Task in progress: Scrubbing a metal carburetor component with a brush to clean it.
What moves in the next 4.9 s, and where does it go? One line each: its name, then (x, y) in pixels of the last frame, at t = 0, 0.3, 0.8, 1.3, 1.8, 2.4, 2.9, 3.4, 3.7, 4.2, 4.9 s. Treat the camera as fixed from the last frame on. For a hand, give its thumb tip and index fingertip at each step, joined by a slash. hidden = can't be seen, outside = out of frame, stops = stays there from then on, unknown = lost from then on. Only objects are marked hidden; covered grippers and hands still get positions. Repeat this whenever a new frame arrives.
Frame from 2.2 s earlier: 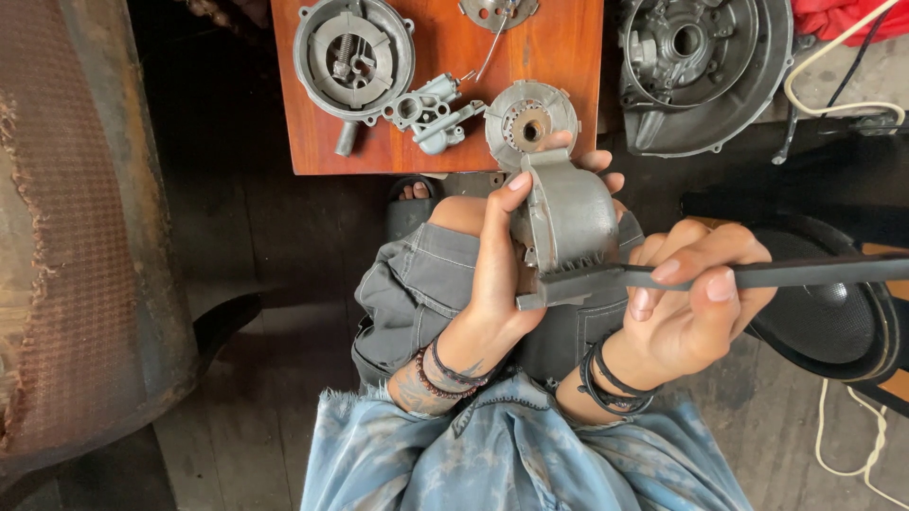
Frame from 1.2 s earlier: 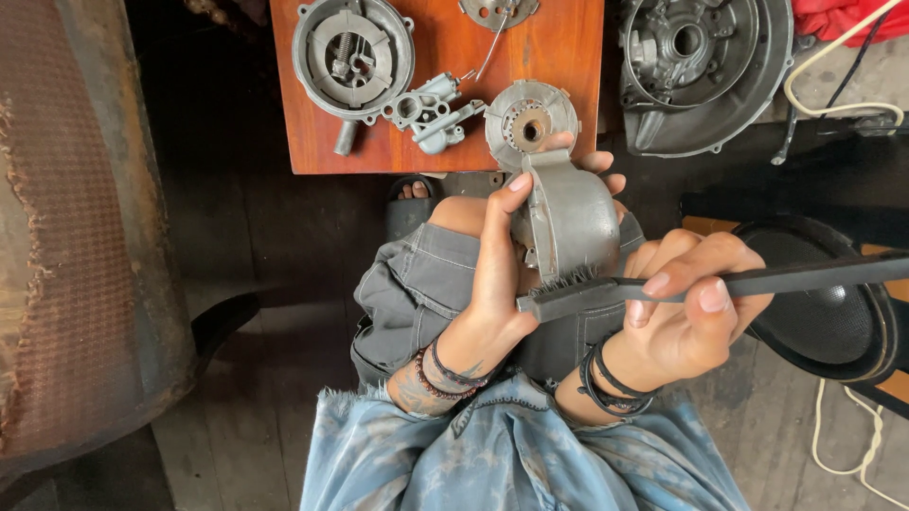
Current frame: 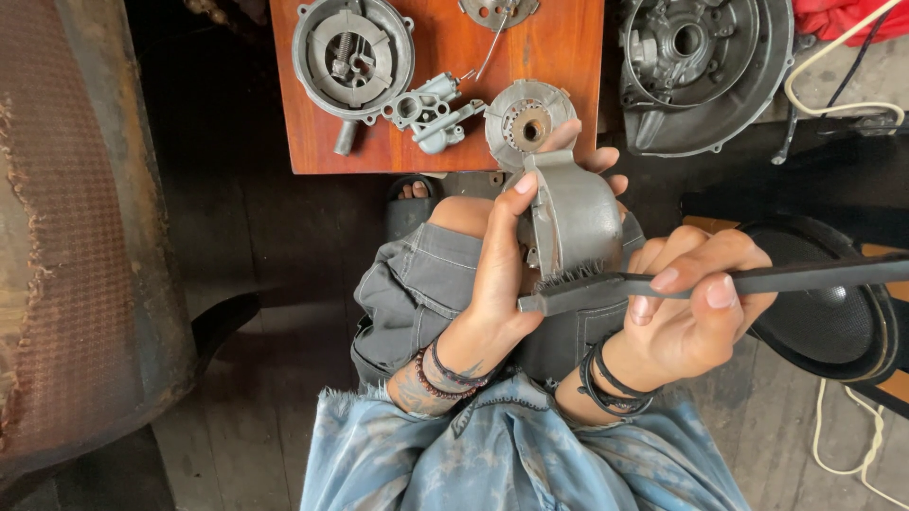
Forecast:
left hand: (535, 175)/(575, 125) (534, 171)/(562, 114) (529, 174)/(566, 140) (522, 173)/(561, 141) stops
right hand: (716, 276)/(670, 289) (711, 275)/(664, 290) (710, 274)/(658, 288) (711, 272)/(659, 286) (706, 280)/(656, 294) (708, 282)/(659, 300) (722, 262)/(670, 269) (722, 266)/(670, 277) (711, 269)/(664, 290) (724, 266)/(671, 280) (721, 267)/(668, 284)

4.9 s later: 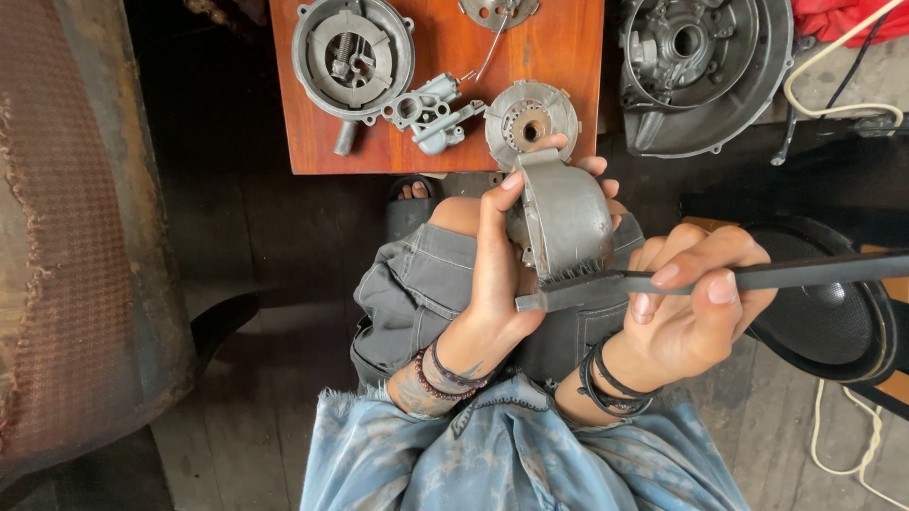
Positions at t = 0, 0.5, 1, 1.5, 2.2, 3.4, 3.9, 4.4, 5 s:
left hand: (523, 175)/(560, 144) (522, 172)/(561, 140) (524, 170)/(560, 141) (524, 174)/(560, 145) (528, 176)/(563, 145) (528, 177)/(574, 149) (530, 177)/(576, 146) (548, 192)/(595, 153) (540, 188)/(590, 148)
right hand: (723, 269)/(670, 286) (716, 265)/(671, 284) (718, 270)/(666, 287) (720, 271)/(669, 281) (714, 275)/(660, 278) (707, 285)/(650, 296) (702, 285)/(651, 294) (715, 283)/(657, 267) (719, 277)/(665, 267)

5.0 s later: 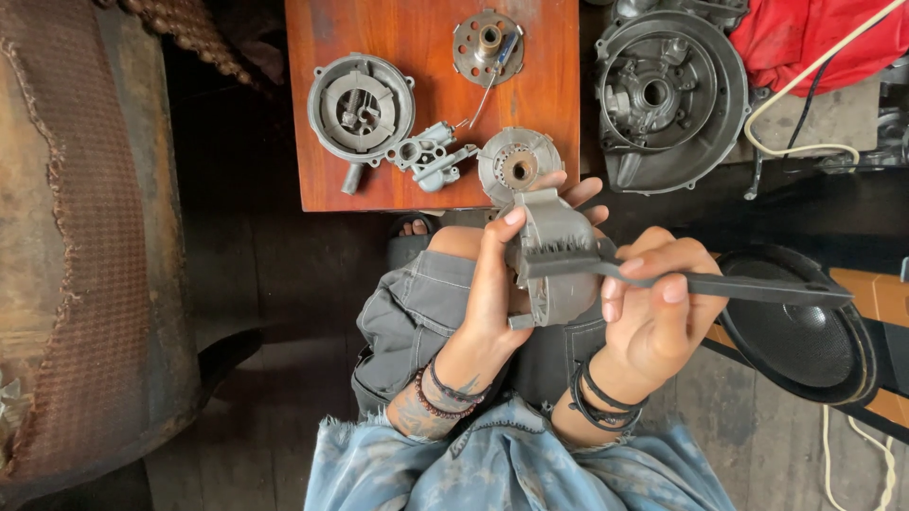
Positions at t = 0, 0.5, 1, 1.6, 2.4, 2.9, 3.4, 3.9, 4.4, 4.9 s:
right hand: (670, 278)/(629, 274) (678, 277)/(632, 276) (683, 285)/(638, 304) (676, 282)/(636, 296) (685, 278)/(640, 282) (681, 277)/(637, 285) (683, 277)/(644, 286) (678, 274)/(633, 280) stops

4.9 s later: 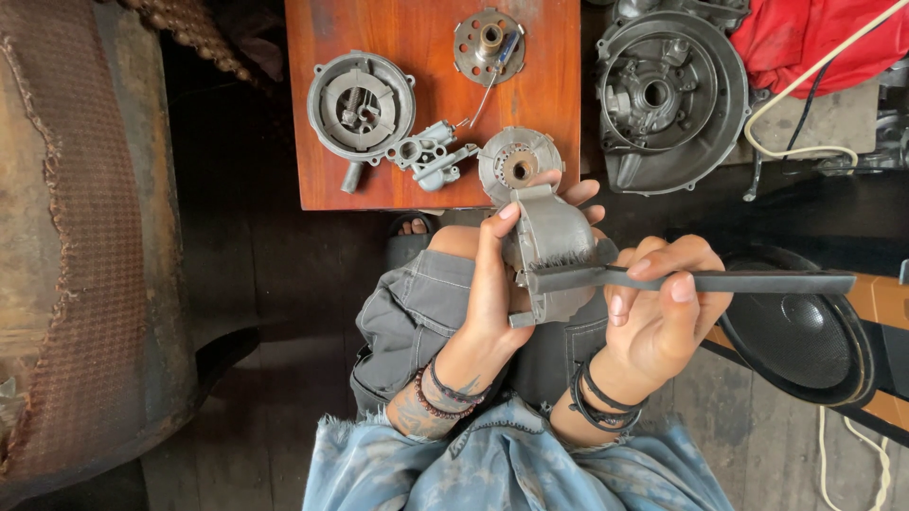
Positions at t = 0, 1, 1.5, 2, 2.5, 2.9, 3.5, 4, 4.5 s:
right hand: (679, 275)/(636, 278) (678, 275)/(636, 278) (681, 275)/(641, 290) (692, 268)/(649, 277) (686, 264)/(632, 269) (689, 263)/(633, 268) (696, 256)/(638, 273) (705, 252)/(648, 275) (699, 258)/(643, 255)

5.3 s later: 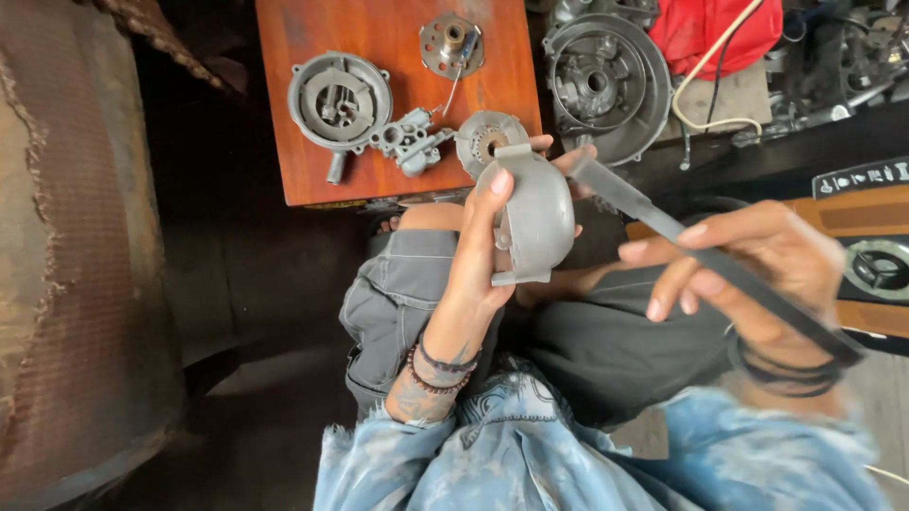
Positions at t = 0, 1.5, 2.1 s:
gray domed metal housing: (535, 214) (538, 257) (544, 246)
long black brush: (699, 248) (650, 290) (666, 235)
left hand: (507, 178)/(549, 144) (493, 203)/(541, 196) (498, 192)/(552, 176)
right hand: (688, 276)/(690, 239) (599, 296)/(603, 272) (599, 306)/(634, 232)

